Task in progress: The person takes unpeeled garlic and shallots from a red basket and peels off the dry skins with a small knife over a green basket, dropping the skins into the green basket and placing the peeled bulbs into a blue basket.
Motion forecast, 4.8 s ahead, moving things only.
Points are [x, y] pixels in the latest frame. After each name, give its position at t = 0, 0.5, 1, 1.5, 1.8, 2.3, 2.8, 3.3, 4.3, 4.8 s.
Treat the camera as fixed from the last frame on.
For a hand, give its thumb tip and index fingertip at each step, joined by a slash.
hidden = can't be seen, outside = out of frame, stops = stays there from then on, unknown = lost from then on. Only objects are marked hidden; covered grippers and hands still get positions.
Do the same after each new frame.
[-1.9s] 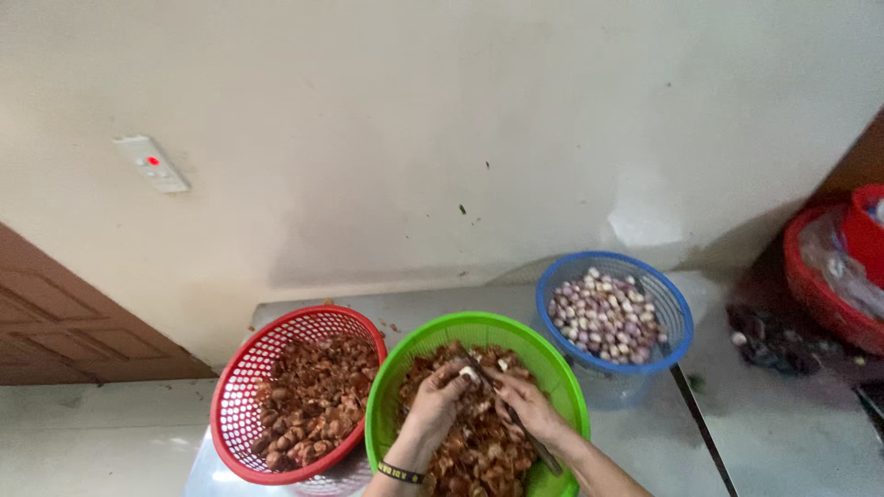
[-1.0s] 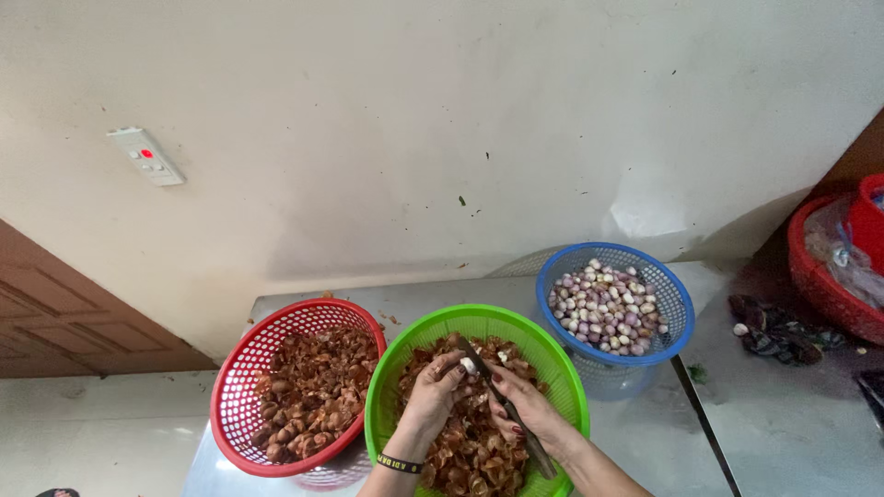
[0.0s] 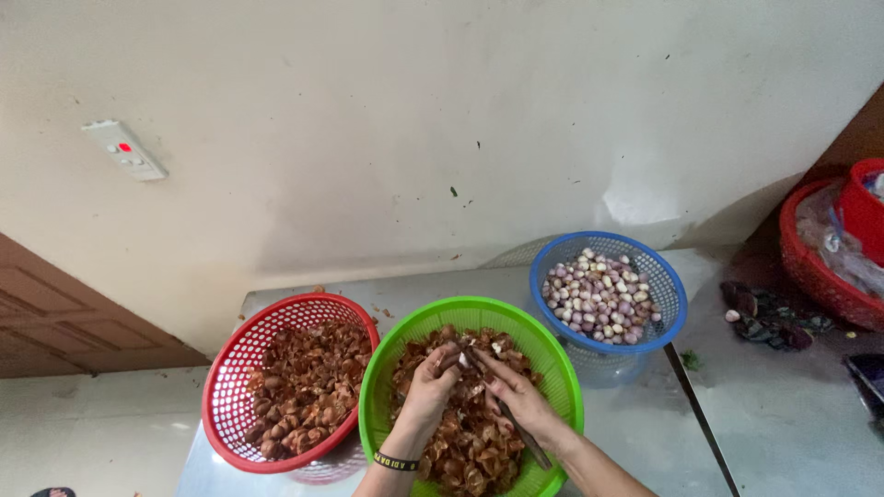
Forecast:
small dark knife: [503, 406] [504, 397] [499, 395] [504, 394] [503, 405] [531, 402] [517, 400] [502, 399] [492, 394] [514, 386]
left hand: [459, 365]/[462, 344] [456, 361]/[465, 343] [458, 359]/[464, 342] [458, 358]/[466, 343] [462, 357]/[467, 343] [445, 350]/[454, 351] [473, 380]/[479, 348] [455, 364]/[460, 321] [446, 348]/[452, 322] [446, 349]/[447, 339]
right hand: [490, 379]/[480, 353] [497, 372]/[482, 355] [494, 371]/[477, 356] [496, 371]/[484, 355] [491, 376]/[481, 353] [503, 367]/[498, 347] [518, 337]/[519, 327] [493, 376]/[474, 357] [488, 372]/[477, 363] [501, 357]/[495, 330]

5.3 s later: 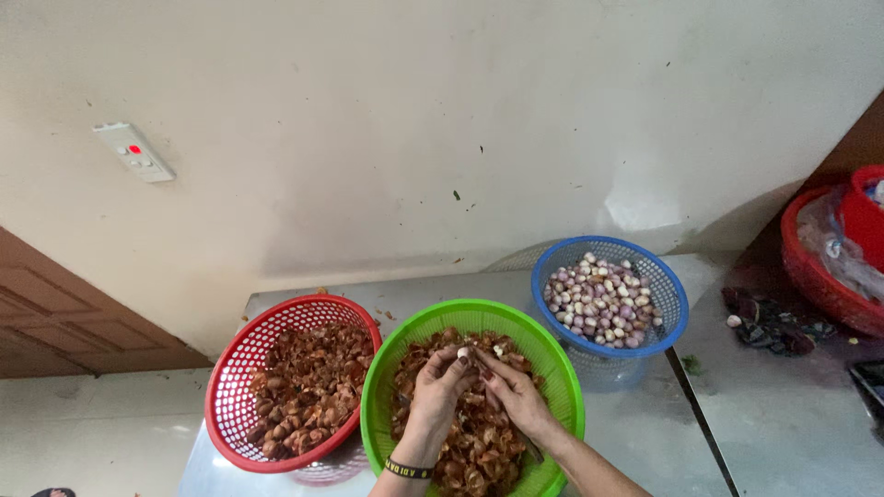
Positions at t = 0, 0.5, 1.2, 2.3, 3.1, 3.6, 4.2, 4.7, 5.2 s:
left hand: [459, 358]/[460, 349] [460, 361]/[469, 342] [455, 360]/[463, 348] [454, 356]/[462, 344] [458, 357]/[465, 342] [466, 360]/[473, 350] [463, 365]/[468, 348] [469, 369]/[447, 330] [467, 367]/[466, 350]
right hand: [486, 374]/[477, 346] [505, 367]/[491, 379] [497, 376]/[486, 349] [493, 373]/[473, 365] [498, 372]/[488, 350] [486, 396]/[484, 358] [496, 381]/[488, 354] [497, 380]/[487, 352] [489, 385]/[486, 349]

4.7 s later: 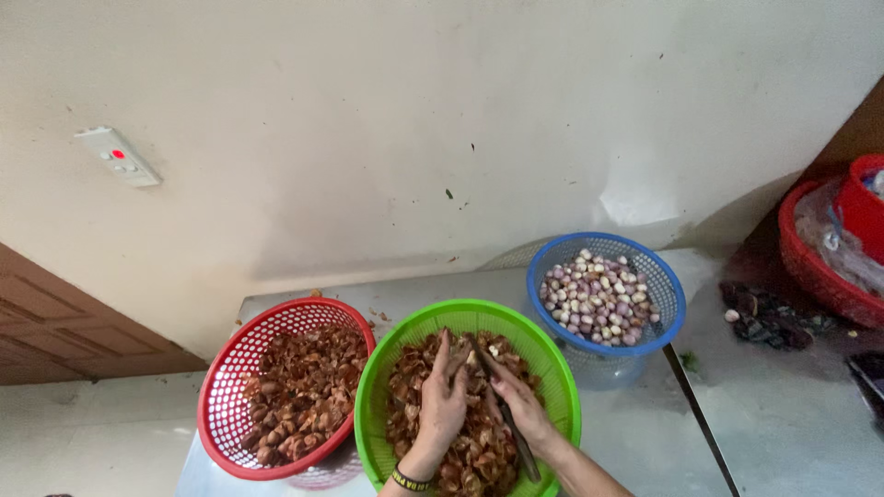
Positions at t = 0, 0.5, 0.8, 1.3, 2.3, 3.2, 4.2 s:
small dark knife: [503, 406] [502, 408] [502, 406] [505, 401] [540, 407] [538, 408] [502, 361]
left hand: [466, 369]/[443, 330] [464, 366]/[462, 350] [466, 364]/[467, 347] [458, 360]/[471, 348] [437, 406]/[457, 377] [476, 400]/[486, 375] [481, 370]/[486, 366]
right hand: [495, 379]/[484, 351] [486, 385]/[483, 348] [492, 380]/[484, 351] [502, 372]/[489, 351] [520, 368]/[509, 351] [507, 380]/[505, 352] [492, 370]/[490, 347]

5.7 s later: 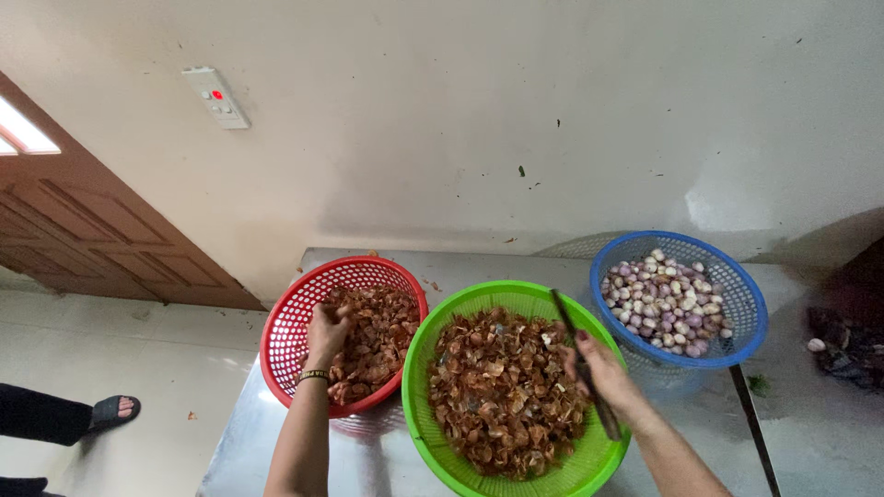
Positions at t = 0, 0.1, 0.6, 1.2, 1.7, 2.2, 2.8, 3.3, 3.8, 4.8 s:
small dark knife: [584, 367] [560, 374] [517, 363] [533, 342] [540, 355] [516, 361] [528, 360] [534, 373] [550, 377] [551, 384]
small pinkish shallot: hidden [373, 304] [497, 330] [517, 342] [513, 346] [498, 347] [501, 343] [509, 335] [507, 334] [515, 341]
left hand: [353, 312]/[334, 306] [379, 306]/[371, 293] [491, 343]/[497, 312] [514, 359]/[516, 326] [498, 336]/[508, 325] [491, 331]/[494, 324] [498, 332]/[499, 329] [499, 330]/[507, 329] [503, 337]/[510, 329] [514, 349]/[517, 340]
right hand: [577, 339]/[562, 350] [556, 346]/[549, 341] [510, 364]/[511, 321] [527, 354]/[529, 334] [517, 354]/[518, 340] [509, 366]/[514, 327] [515, 364]/[520, 328] [533, 351]/[518, 337] [552, 354]/[535, 338] [548, 362]/[527, 341]

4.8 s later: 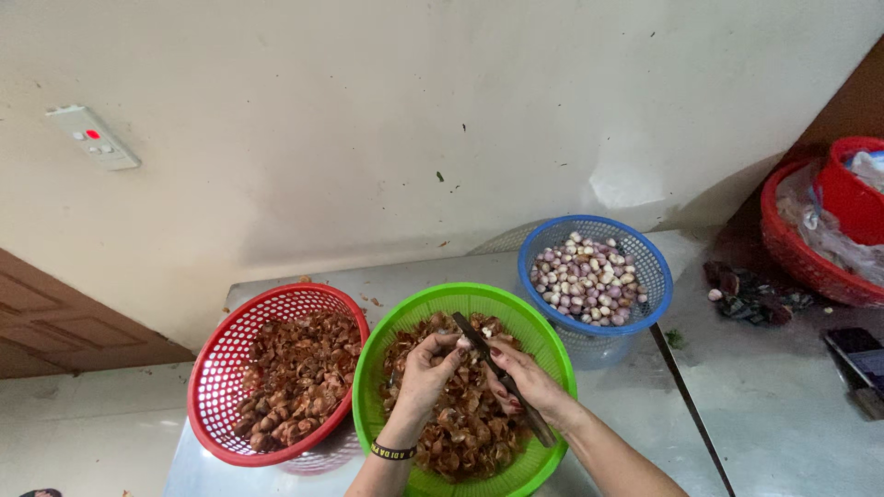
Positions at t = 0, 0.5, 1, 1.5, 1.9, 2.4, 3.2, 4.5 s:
small dark knife: [503, 377] [503, 377] [498, 387] [498, 381] [504, 375] [496, 375] [511, 367] [573, 313]
left hand: [463, 350]/[465, 340] [458, 345]/[464, 330] [459, 345]/[456, 330] [457, 341]/[461, 331] [448, 337]/[450, 322] [452, 331]/[457, 326] [453, 339]/[458, 325] [462, 352]/[463, 338]
right hand: [496, 356]/[474, 340] [497, 353]/[480, 335] [491, 360]/[476, 336] [494, 359]/[476, 343] [496, 350]/[486, 330] [487, 354]/[478, 330] [503, 343]/[493, 334] [571, 281]/[562, 288]

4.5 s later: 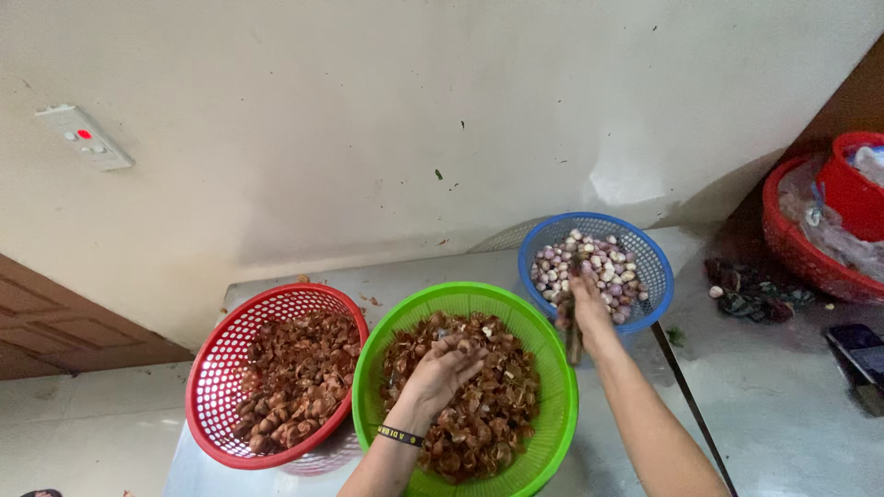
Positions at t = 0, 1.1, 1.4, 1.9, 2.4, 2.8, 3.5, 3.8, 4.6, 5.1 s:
small dark knife: [573, 311] [484, 358] [494, 377] [500, 369] [481, 360] [491, 377] [500, 378] [496, 383] [503, 377] [491, 386]
small brown-skinned white bulb: hidden [459, 353] [457, 338] [458, 336] [453, 336] [458, 338] [453, 343] [455, 338] [457, 339] [455, 346]
left hand: [462, 350]/[462, 336] [458, 343]/[469, 347] [451, 338]/[452, 334] [445, 338]/[448, 327] [445, 335]/[447, 325] [447, 336]/[452, 325] [450, 344]/[451, 336] [452, 342]/[451, 336] [452, 343]/[459, 331] [456, 347]/[461, 321]
right hand: [571, 279]/[562, 285] [480, 363]/[480, 347] [485, 356]/[471, 332] [496, 344]/[478, 329] [474, 366]/[464, 329] [487, 356]/[473, 332] [493, 354]/[480, 332] [491, 354]/[484, 374] [501, 354]/[485, 334] [484, 363]/[472, 337]

